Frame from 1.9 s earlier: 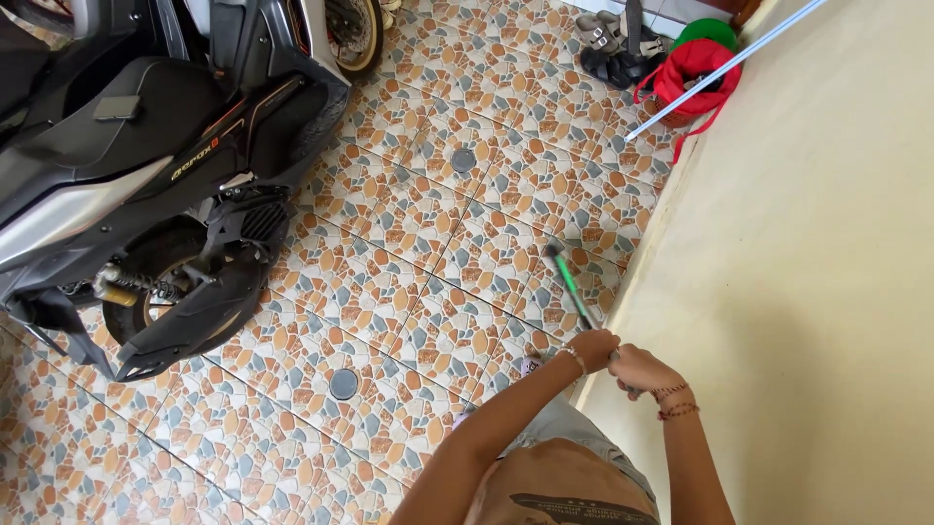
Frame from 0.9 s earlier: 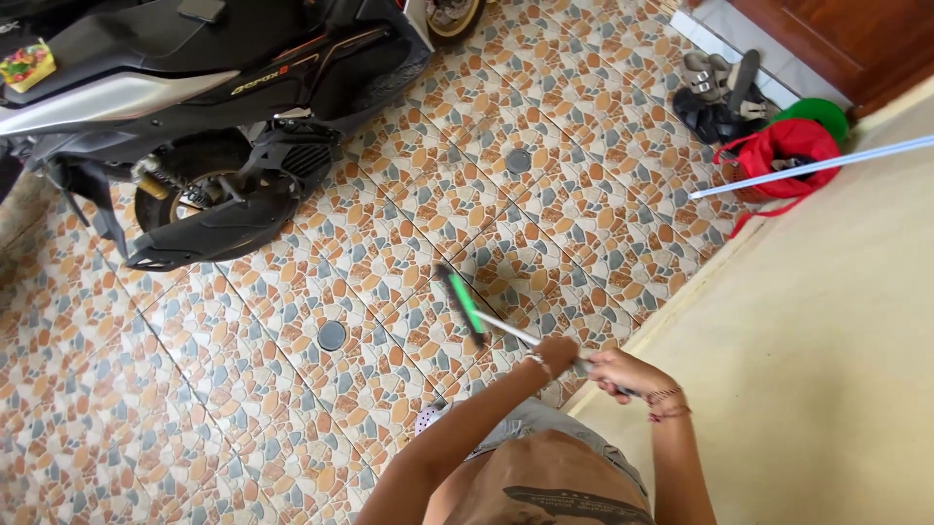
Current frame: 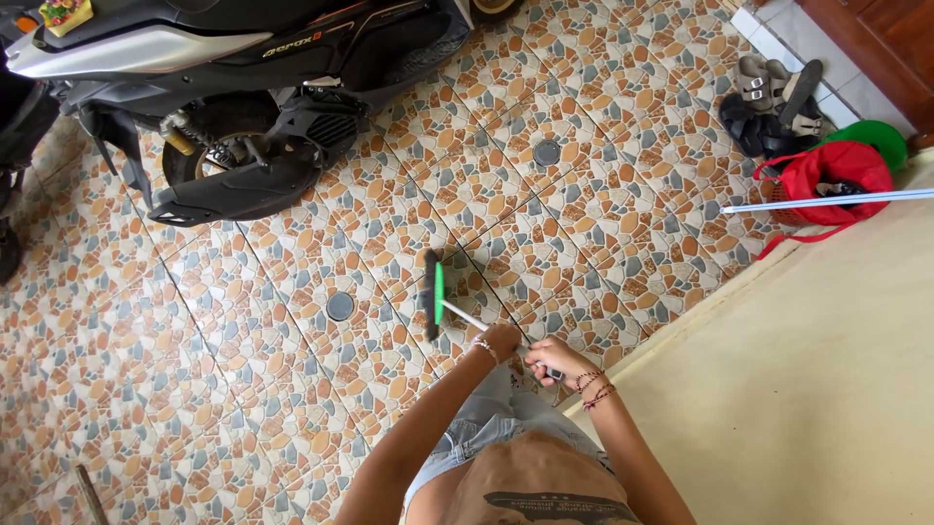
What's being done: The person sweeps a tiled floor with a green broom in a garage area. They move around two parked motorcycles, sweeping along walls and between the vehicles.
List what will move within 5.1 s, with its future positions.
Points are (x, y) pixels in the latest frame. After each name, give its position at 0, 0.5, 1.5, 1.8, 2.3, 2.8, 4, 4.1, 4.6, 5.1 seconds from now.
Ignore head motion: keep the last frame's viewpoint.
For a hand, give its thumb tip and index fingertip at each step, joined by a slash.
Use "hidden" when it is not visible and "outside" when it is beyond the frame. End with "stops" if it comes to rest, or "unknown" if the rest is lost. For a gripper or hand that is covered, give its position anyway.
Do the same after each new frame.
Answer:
green broom with silver handle: (470, 318) (557, 287) (523, 246) (607, 209) (603, 191) (572, 176) (541, 194) (560, 178) (576, 131) (448, 194)
left hand: (517, 349)/(513, 343) (598, 341)/(591, 339) (577, 288)/(572, 279) (645, 255)/(646, 258) (629, 227)/(627, 213) (626, 199)/(626, 190) (597, 214)/(594, 210) (626, 198)/(620, 195) (606, 156)/(604, 151) (497, 201)/(498, 196)
right hand: (527, 358)/(527, 362) (614, 358)/(605, 359) (598, 278)/(596, 277) (662, 258)/(658, 268) (628, 222)/(624, 240) (648, 172)/(647, 183) (627, 178)/(623, 186) (643, 169)/(645, 172) (590, 156)/(598, 162) (499, 189)/(500, 194)

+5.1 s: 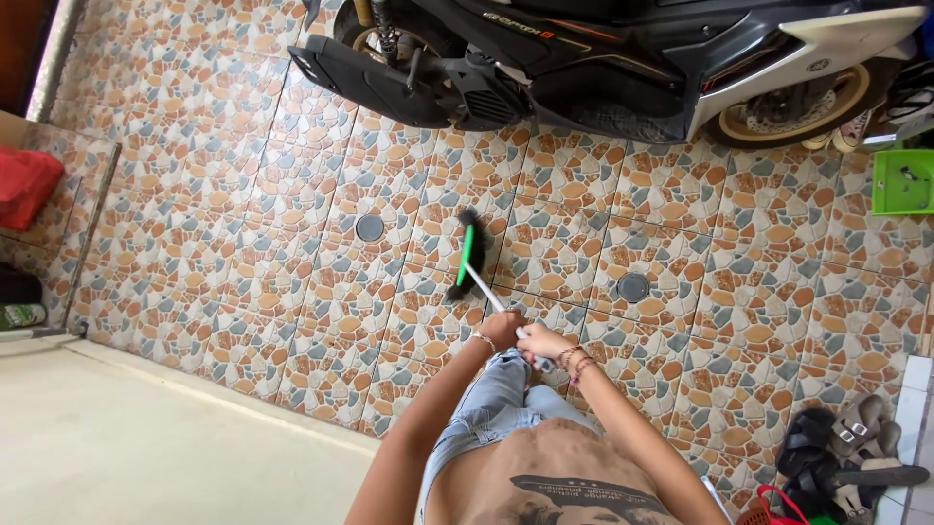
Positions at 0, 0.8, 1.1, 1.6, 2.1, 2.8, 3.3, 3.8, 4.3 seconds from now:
green broom with silver handle: (489, 295) (636, 311) (592, 284) (815, 317) (769, 276) (789, 271) (702, 252) (628, 269) (624, 256)
left hand: (521, 334)/(527, 330) (647, 359)/(653, 350) (638, 332)/(635, 323) (840, 382)/(835, 369) (775, 317)/(781, 313) (827, 323)/(818, 317) (728, 292)/(720, 285) (683, 300)/(673, 292) (634, 285)/(634, 285)
right hand: (519, 348)/(517, 349) (635, 359)/(640, 380) (663, 341)/(658, 332) (890, 386)/(875, 389) (782, 323)/(777, 331) (889, 321)/(867, 325) (738, 299)/(735, 302) (724, 298)/(709, 300) (618, 289)/(621, 284)

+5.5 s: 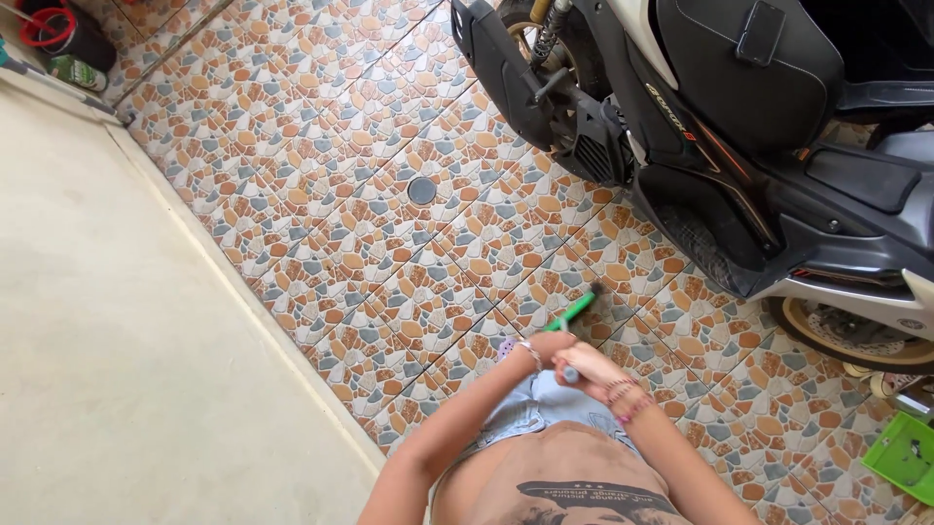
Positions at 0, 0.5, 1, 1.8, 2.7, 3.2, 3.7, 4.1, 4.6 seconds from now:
green broom with silver handle: (565, 327) (511, 283) (583, 345) (496, 277) (512, 259) (630, 281) (597, 222) (564, 214) (667, 246)
left hand: (565, 357)/(567, 353) (542, 332)/(550, 325) (615, 389)/(601, 381) (534, 317)/(531, 315) (535, 307)/(536, 298) (664, 340)/(655, 331) (596, 263)/(603, 261) (596, 252)/(597, 257) (658, 264)/(653, 264)
right hand: (553, 362)/(554, 355) (545, 348)/(541, 339) (605, 378)/(613, 377) (549, 337)/(548, 337) (535, 315)/(530, 306) (672, 331)/(665, 331) (591, 257)/(592, 252) (621, 254)/(615, 249) (646, 242)/(648, 241)

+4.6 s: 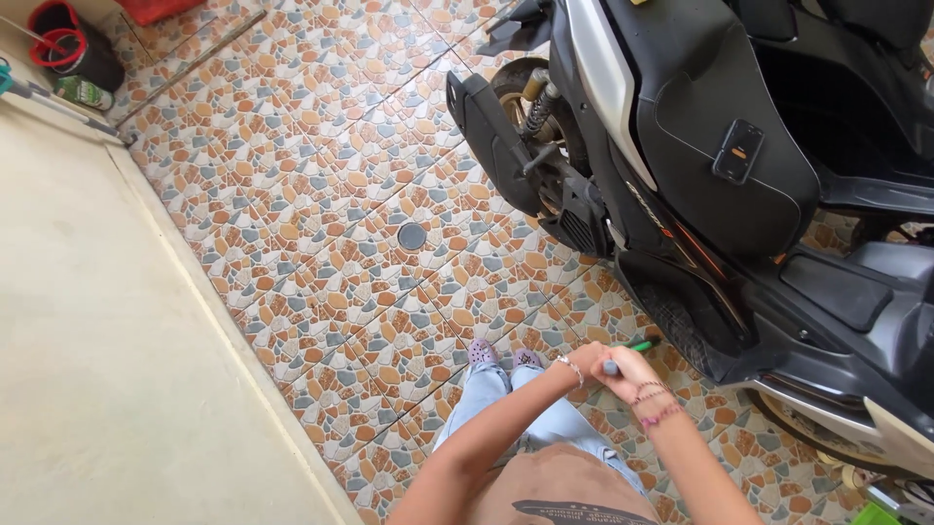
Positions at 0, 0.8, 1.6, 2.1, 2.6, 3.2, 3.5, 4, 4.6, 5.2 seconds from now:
green broom with silver handle: (619, 356) (464, 284) (469, 301) (375, 325) (386, 430) (384, 288) (363, 349) (395, 396) (359, 289) (374, 460)
left hand: (612, 369)/(608, 366) (505, 318)/(508, 313) (481, 329)/(488, 331) (431, 349)/(426, 337) (435, 410)/(431, 409) (431, 301)/(431, 305) (433, 329)/(432, 336) (439, 357)/(443, 363) (411, 285)/(413, 290) (416, 418)/(413, 421)
right hand: (596, 355)/(599, 352) (512, 339)/(504, 333) (464, 343)/(466, 332) (433, 368)/(438, 359) (427, 418)/(429, 416) (425, 341)/(437, 335) (433, 341)/(437, 343) (439, 361)/(442, 352) (406, 316)/(420, 313) (394, 425)/(402, 423)

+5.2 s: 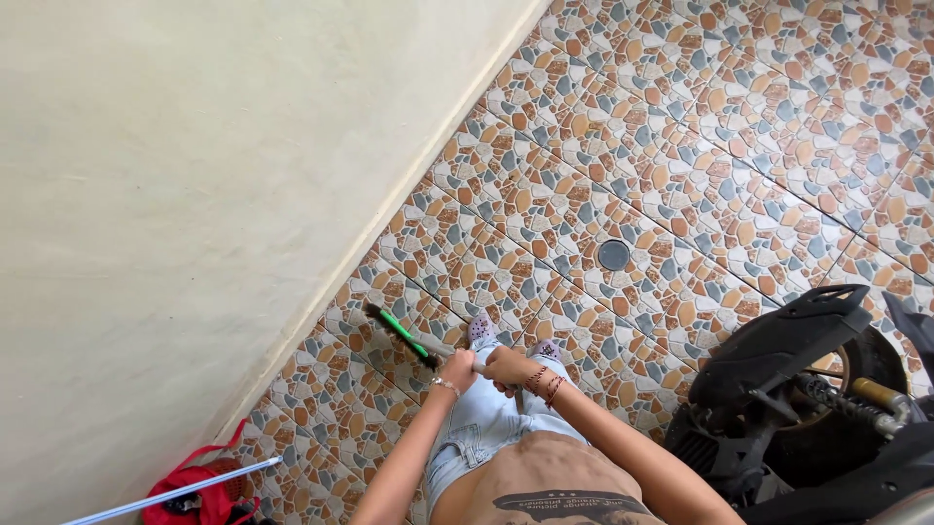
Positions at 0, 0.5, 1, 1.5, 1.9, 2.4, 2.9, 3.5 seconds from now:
green broom with silver handle: (435, 349) (522, 275) (428, 294) (394, 320) (491, 249) (384, 307) (416, 288) (483, 214)
left hand: (477, 366)/(472, 364) (551, 309)/(548, 309) (474, 336)/(464, 342) (442, 336)/(441, 336) (513, 287)/(515, 288) (432, 334)/(427, 336) (465, 302)/(462, 306) (512, 255)/(507, 259)
right hand: (483, 374)/(486, 381) (538, 326)/(540, 340) (455, 361)/(463, 366) (441, 342)/(445, 342) (497, 316)/(500, 316) (430, 343)/(436, 351) (466, 295)/(467, 302) (495, 280)/(504, 292)

